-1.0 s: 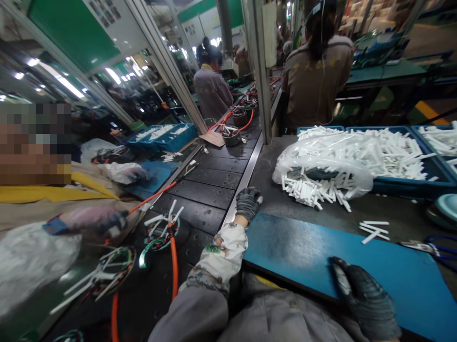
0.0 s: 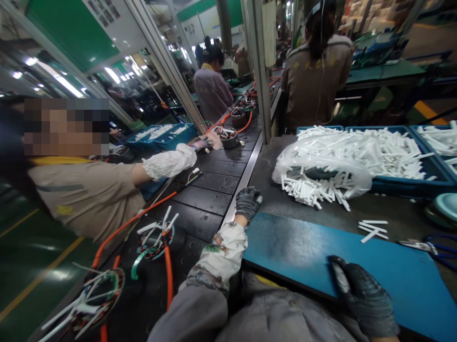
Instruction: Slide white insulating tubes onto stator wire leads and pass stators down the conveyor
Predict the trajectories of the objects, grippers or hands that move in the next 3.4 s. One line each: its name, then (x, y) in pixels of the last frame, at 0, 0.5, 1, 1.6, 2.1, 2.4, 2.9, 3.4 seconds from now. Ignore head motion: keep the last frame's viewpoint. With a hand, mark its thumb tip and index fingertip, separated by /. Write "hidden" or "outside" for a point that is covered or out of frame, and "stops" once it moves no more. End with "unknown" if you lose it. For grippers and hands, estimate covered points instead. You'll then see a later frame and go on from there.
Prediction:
cardboard note with red writing: (215, 142) (215, 142) (215, 142) (215, 142) (215, 142) (215, 142) (181, 217) hidden

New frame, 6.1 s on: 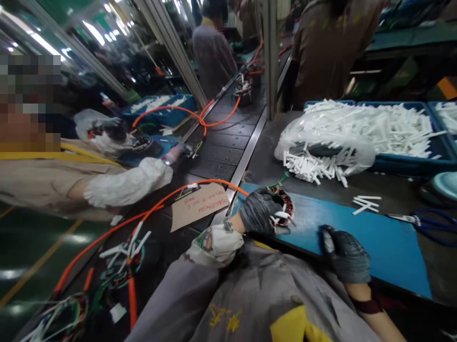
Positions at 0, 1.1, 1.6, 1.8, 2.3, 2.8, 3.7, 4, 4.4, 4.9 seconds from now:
cardboard note with red writing: (199, 204) hidden (203, 187) (198, 176) (214, 194) stops
stator with orange cable: (276, 209) (287, 215) (287, 215) (287, 215) (289, 214) (288, 214) (288, 213) (288, 213) (288, 215) (280, 210)
right hand: (326, 234)/(325, 226) (325, 236)/(323, 229) (325, 236)/(323, 227) (327, 236)/(324, 229) (311, 235)/(302, 219) (302, 215)/(290, 207) (294, 213)/(293, 213) (291, 214)/(291, 213) (312, 213)/(309, 209) (305, 211)/(305, 208)

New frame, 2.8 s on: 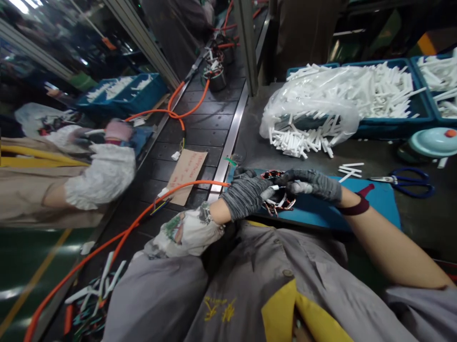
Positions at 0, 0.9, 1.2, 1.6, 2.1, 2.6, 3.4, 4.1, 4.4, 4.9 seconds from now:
stator with orange cable: (276, 192) (277, 191) (276, 191) (277, 193) (270, 189) (268, 181) stops
white insulating tube: hidden hidden hidden hidden hidden hidden (302, 180) (295, 180) (289, 180) (294, 178)
left hand: (272, 190)/(270, 188) (275, 187)/(270, 195) (277, 189)/(270, 197) (290, 194)/(283, 191) (271, 209)/(273, 178) (263, 198)/(266, 185) (262, 198)/(267, 187) (265, 194)/(275, 184) (264, 196)/(278, 186) (273, 197)/(277, 182)
right hand: (290, 191)/(278, 185) (281, 190)/(281, 190) (279, 192)/(279, 191) (299, 187)/(296, 184) (293, 186)/(293, 184) (312, 153)/(309, 149) (307, 183)/(299, 179) (292, 181)/(291, 179) (294, 173)/(293, 184) (305, 168)/(299, 166)

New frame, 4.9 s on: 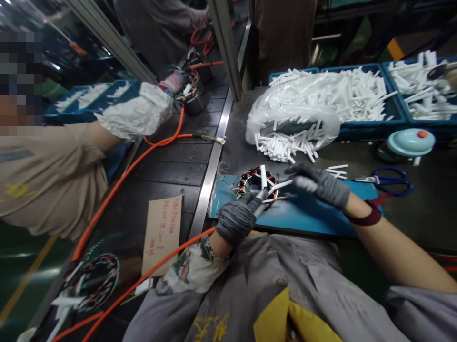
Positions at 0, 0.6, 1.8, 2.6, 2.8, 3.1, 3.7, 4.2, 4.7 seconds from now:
cardboard note with red writing: (162, 236) (162, 236) (162, 236) (162, 236) (162, 236) (162, 236) (162, 236) (117, 279) (116, 292)
stator with orange cable: (258, 189) (257, 191) (258, 191) (264, 189) (259, 193) (216, 187) (151, 193) (129, 202) (129, 202)
stator with orange cable: (191, 99) (191, 99) (191, 99) (191, 99) (191, 99) (191, 99) (191, 99) (191, 99) (174, 130)
white insulating tube: (283, 184) (284, 183) (284, 183) (282, 185) (269, 188) (213, 168) (149, 170) (135, 185) (135, 185)
white insulating tube: hidden (302, 193) (278, 208) (284, 202) (278, 205) (218, 180) (150, 178) (137, 194) (137, 194)
left hand: (263, 205)/(266, 189) (266, 210)/(270, 197) (259, 210)/(267, 201) (261, 209)/(259, 192) (246, 211)/(245, 194) (206, 197)/(196, 182) (175, 196)/(156, 184) (152, 238)/(159, 236) (195, 115)/(185, 110)
right hand: (293, 174)/(287, 171) (309, 191)/(302, 184) (281, 209)/(276, 222) (348, 202)/(308, 214) (344, 199)/(317, 218) (374, 202)/(320, 209) (332, 212)/(319, 214) (325, 210)/(316, 213) (321, 211)/(313, 215)

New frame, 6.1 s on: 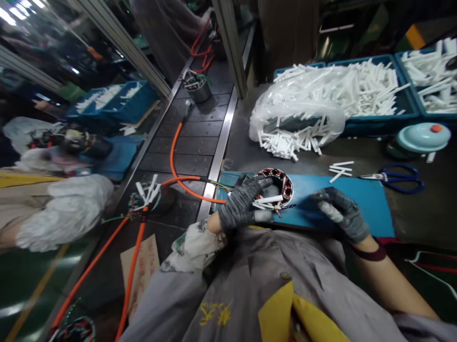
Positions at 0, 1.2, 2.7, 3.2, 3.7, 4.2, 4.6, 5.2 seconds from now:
stator with orange cable: (273, 191) (266, 193) hidden (265, 181) (266, 179) stops
white insulating tube: hidden hidden hidden (314, 157) (299, 186) (286, 182) (286, 183) (284, 185)
left hand: (274, 216)/(275, 184) (263, 192)/(265, 191) unknown
right hand: (315, 203)/(308, 199) (266, 193)/(273, 191) (307, 165)/(306, 159) (311, 163)/(312, 161) (304, 188)/(300, 185) (284, 184)/(281, 178) (285, 186)/(288, 179) (287, 188)/(285, 186)

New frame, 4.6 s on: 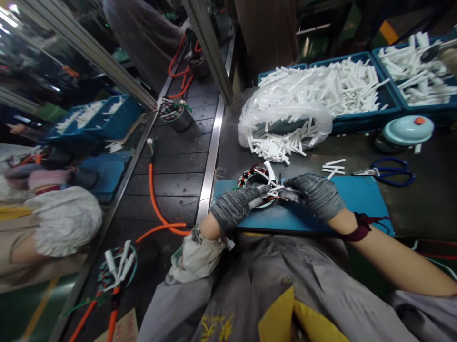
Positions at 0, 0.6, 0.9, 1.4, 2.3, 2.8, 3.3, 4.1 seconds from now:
stator with orange cable: (258, 187) (258, 186) (257, 186) (257, 187) (256, 187) (257, 188) (258, 190) (253, 198)
white insulating tube: hidden hidden hidden (300, 151) (281, 199) (287, 200) (282, 201) (281, 206)
left hand: (261, 199)/(268, 187) (259, 198)/(267, 187) (258, 199)/(267, 189) (266, 205)/(268, 190) (262, 203)/(265, 195) (260, 203)/(268, 194) (267, 209)/(262, 185) (267, 215)/(265, 198)
right hand: (280, 192)/(283, 184) (283, 194)/(281, 191) (286, 193)/(286, 193) (296, 153)/(298, 153) (289, 207)/(281, 198) (282, 204)/(279, 201) (301, 191)/(288, 202) (319, 203)/(314, 199)

